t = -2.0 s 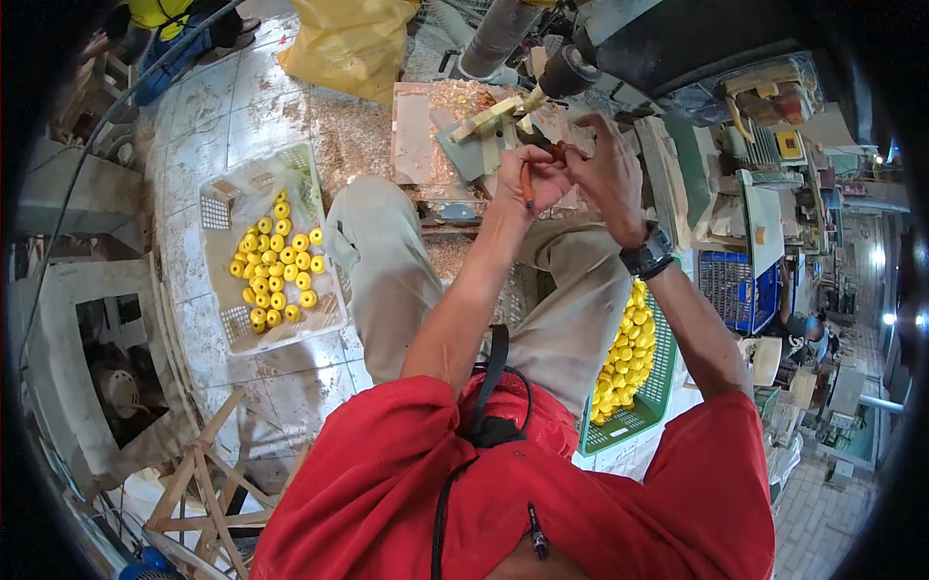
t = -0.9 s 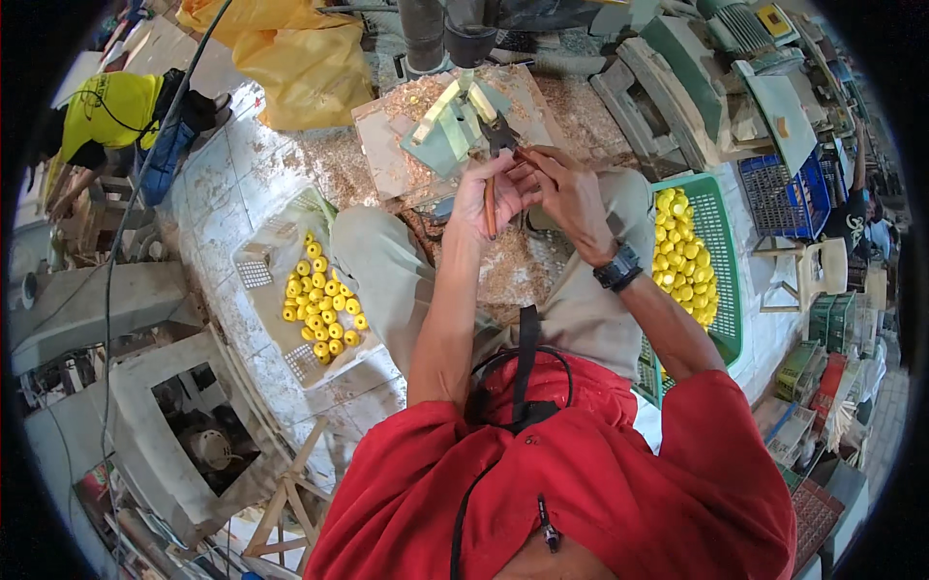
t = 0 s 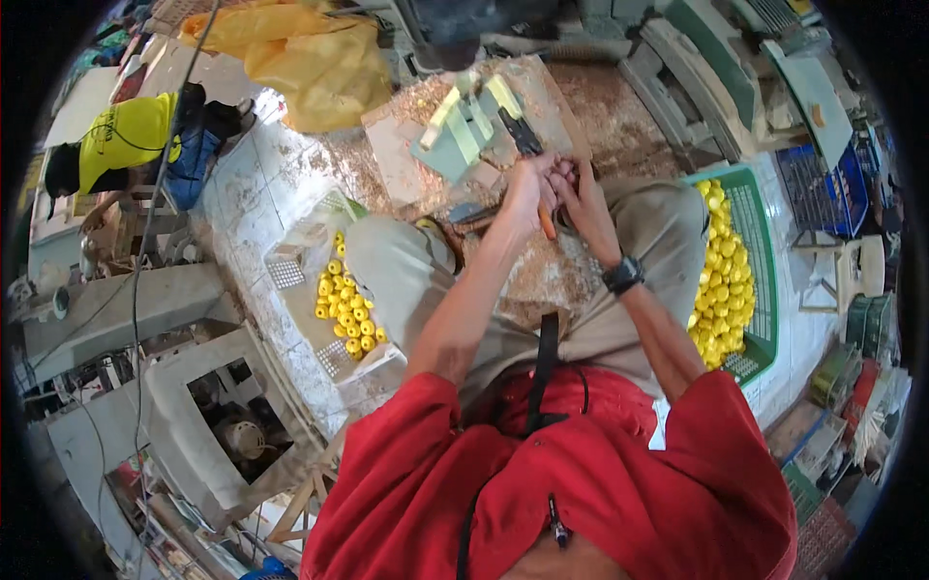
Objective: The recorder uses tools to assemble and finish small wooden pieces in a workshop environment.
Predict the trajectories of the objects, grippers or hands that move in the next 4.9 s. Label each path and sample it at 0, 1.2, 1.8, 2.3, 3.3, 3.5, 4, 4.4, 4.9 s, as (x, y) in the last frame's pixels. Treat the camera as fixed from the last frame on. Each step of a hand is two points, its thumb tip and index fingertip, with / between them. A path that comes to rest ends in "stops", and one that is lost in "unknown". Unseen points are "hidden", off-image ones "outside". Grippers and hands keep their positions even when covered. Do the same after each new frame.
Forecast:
orange-handled pliers: (531, 151) (601, 226) (600, 225) (595, 232) (720, 313) (698, 312) hidden hidden hidden
small notched wooden block: (504, 96) (610, 159) (608, 162) (604, 157) (577, 203) (563, 199) (575, 204) (593, 219) (583, 217)
left hand: (550, 148)/(559, 157) (538, 102)/(473, 86) (542, 100)/(490, 76) (614, 149)/(616, 127) (579, 201)/(587, 176) (571, 211)/(571, 171) (570, 212)/(583, 192) (593, 245)/(594, 206) (579, 239)/(576, 207)
right hand: (556, 170)/(564, 149) (582, 301)/(588, 237) (576, 295)/(580, 240) (580, 307)/(574, 247) (697, 328)/(720, 301) (682, 318)/(697, 305) (685, 313)/(693, 303) (611, 235)/(615, 208) (597, 238)/(594, 216)

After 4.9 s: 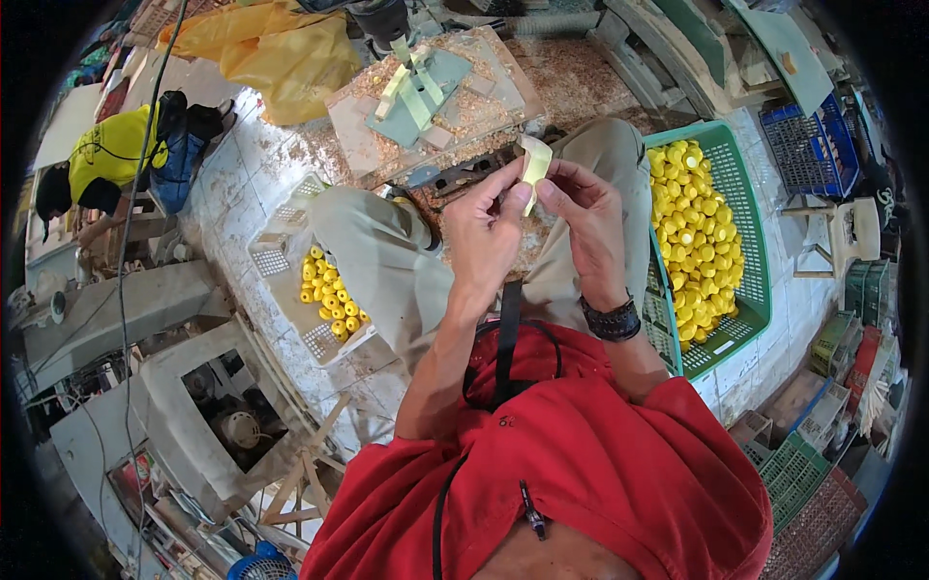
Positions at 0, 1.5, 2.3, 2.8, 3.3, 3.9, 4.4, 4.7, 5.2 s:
small notched wooden block: (533, 171) (520, 165) (516, 169) (527, 169) (526, 167) (518, 172) (522, 189) (521, 200) (549, 225)
left hand: (525, 188)/(519, 158) (521, 200)/(507, 164) (513, 211)/(496, 179) (513, 212)/(501, 191) (505, 207)/(495, 186) (512, 208)/(501, 191) (512, 225)/(498, 212) (506, 230)/(495, 221) (522, 247)/(531, 226)
right hand: (541, 185)/(540, 166) (537, 185)/(536, 155) (535, 195)/(547, 167) (538, 196)/(547, 169) (518, 203)/(512, 180) (533, 191)/(531, 192) (531, 218)/(539, 215) (530, 228)/(539, 227) (560, 250)/(565, 265)

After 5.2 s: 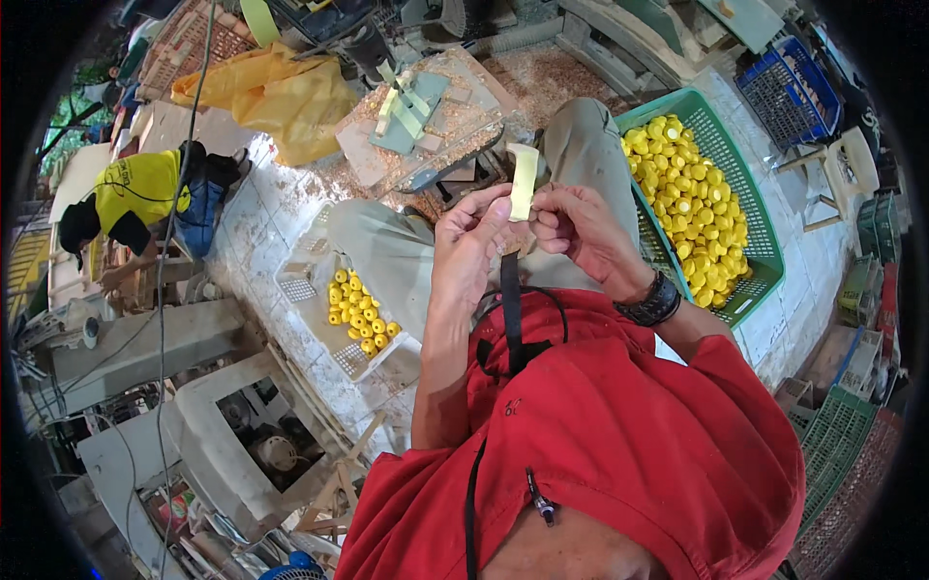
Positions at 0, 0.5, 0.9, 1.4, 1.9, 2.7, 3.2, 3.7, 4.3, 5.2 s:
small notched wooden block: (523, 181) (516, 212) (498, 200) (494, 197) (528, 231) (518, 239) (513, 226) (501, 215) (508, 227) (491, 232)
left hand: (504, 203)/(510, 188) (501, 198)/(522, 190) (480, 178)/(499, 180) (482, 174)/(497, 183) (526, 224)/(547, 202) (535, 247)/(530, 189) (526, 240)/(529, 193) (515, 229)/(509, 183) (517, 250)/(516, 208) (486, 201)/(497, 190)
right hand: (536, 199)/(542, 210) (539, 227)/(539, 237) (536, 237)/(537, 203) (538, 214)/(537, 204) (589, 114)/(594, 103) (542, 237)/(528, 209) (538, 235)/(529, 213) (520, 223)/(515, 198) (531, 235)/(529, 218) (522, 238)/(511, 223)

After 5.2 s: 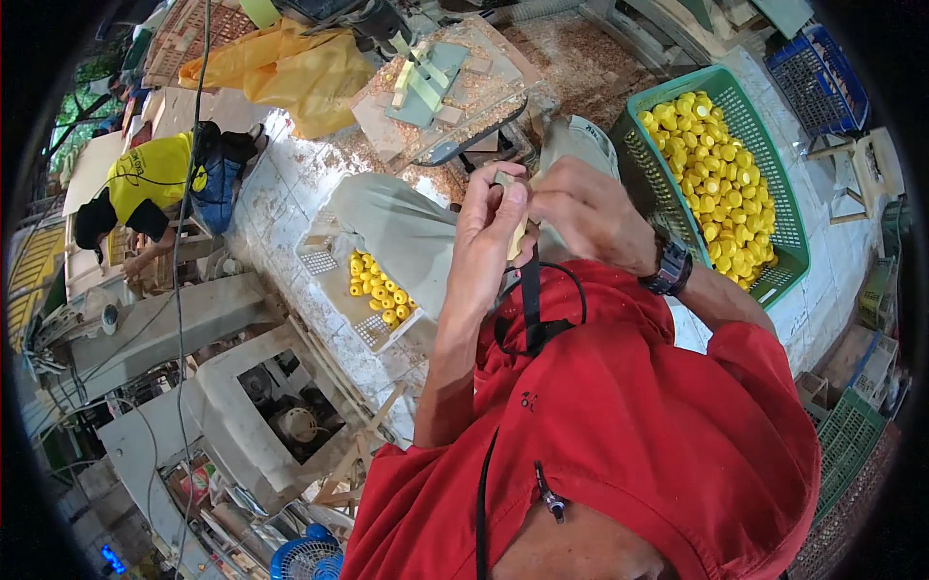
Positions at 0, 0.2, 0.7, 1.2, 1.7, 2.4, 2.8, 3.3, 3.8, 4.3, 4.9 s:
small notched wooden block: (514, 215) (468, 191) (455, 190) (448, 188) (452, 185) (457, 179) (469, 185) (490, 185) (485, 183) hidden hidden
strip of pale yellow masking tape: (520, 236) (521, 243) (521, 202) (501, 234) (501, 234) (538, 205) (531, 195) (523, 188) (536, 192) (546, 196) hidden
left hand: (508, 182)/(520, 169) (444, 158)/(451, 148) (416, 166)/(424, 154) (415, 177)/(405, 167) (427, 176)/(415, 155) (423, 166)/(421, 145) (452, 161)/(450, 141) (509, 172)/(505, 164) (499, 162)/(499, 168) (470, 117)/(448, 92) (480, 114)/(474, 83)
right hand: (546, 221)/(535, 206) (553, 267)/(538, 259) (543, 198)/(551, 186) (497, 214)/(493, 185) (501, 201)/(506, 196) (541, 185)/(550, 176) (534, 192)/(547, 190) (524, 170)/(520, 161) (511, 183)/(502, 163) (539, 170)/(530, 163) (541, 158)/(542, 161)

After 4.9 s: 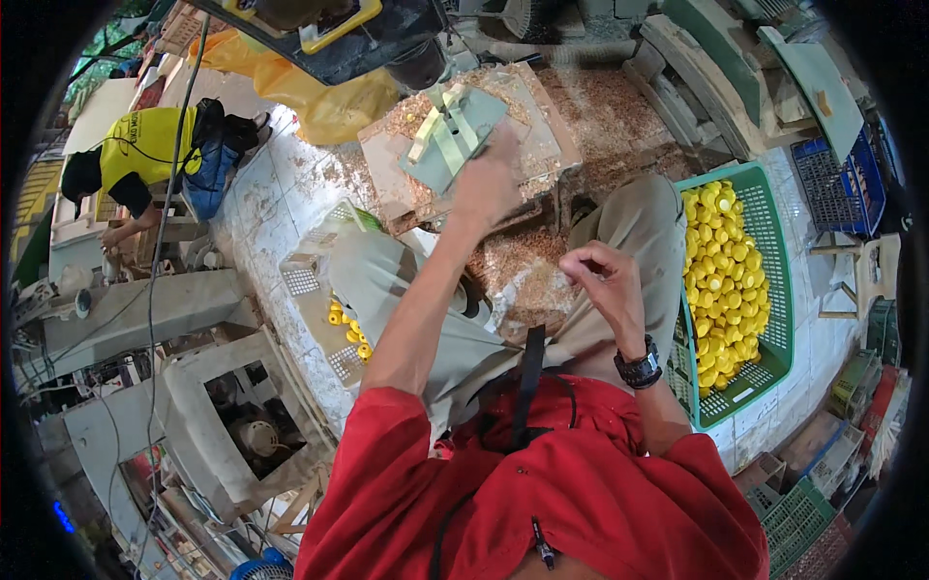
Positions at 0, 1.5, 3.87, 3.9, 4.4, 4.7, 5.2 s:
small notched wooden block: hidden (494, 148) (481, 117) stops
left hand: (507, 180)/(509, 142) (475, 127)/(481, 127) (491, 147)/(470, 118) (492, 147)/(473, 116) (484, 146)/(479, 119) stops
right hand: (566, 262)/(566, 264) (497, 169)/(494, 135) (513, 135)/(483, 110) (514, 134)/(484, 111) (499, 123)/(490, 99) (485, 129)/(484, 106) (494, 125)/(490, 112)

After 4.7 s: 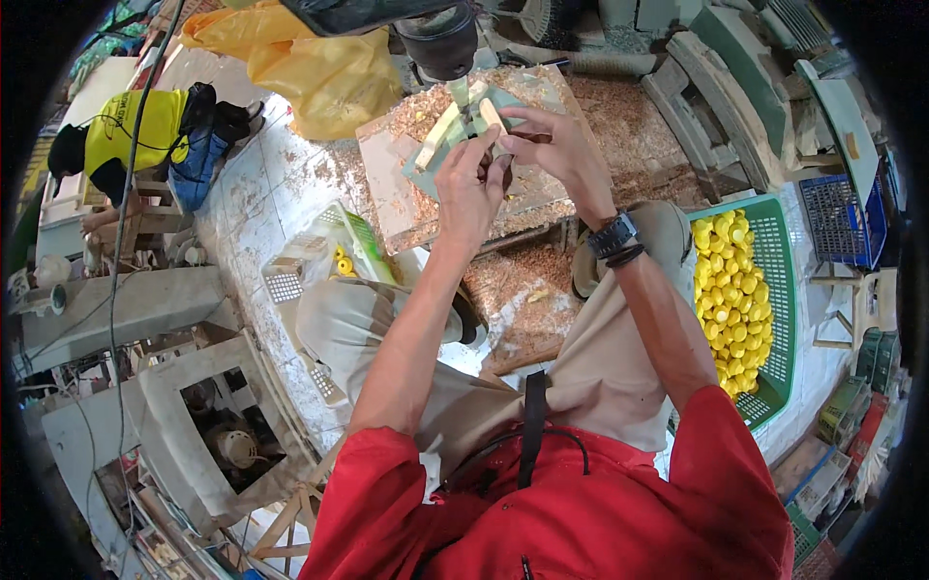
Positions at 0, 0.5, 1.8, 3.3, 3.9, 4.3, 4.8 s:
small notched wooden block: (492, 122) (496, 120) (498, 125) (525, 112) (480, 180) (485, 189) (486, 188)
left hand: (498, 161)/(496, 128) (503, 161)/(500, 125) (513, 155)/(477, 129) (511, 166)/(488, 139) (465, 195)/(471, 170) (471, 196)/(470, 181) (470, 195)/(472, 178)
right hand: (503, 140)/(501, 113) (515, 137)/(509, 120) (515, 137)/(505, 123) (546, 116)/(535, 108) (496, 115)/(491, 105) (492, 126)/(490, 113) (485, 124)/(490, 107)

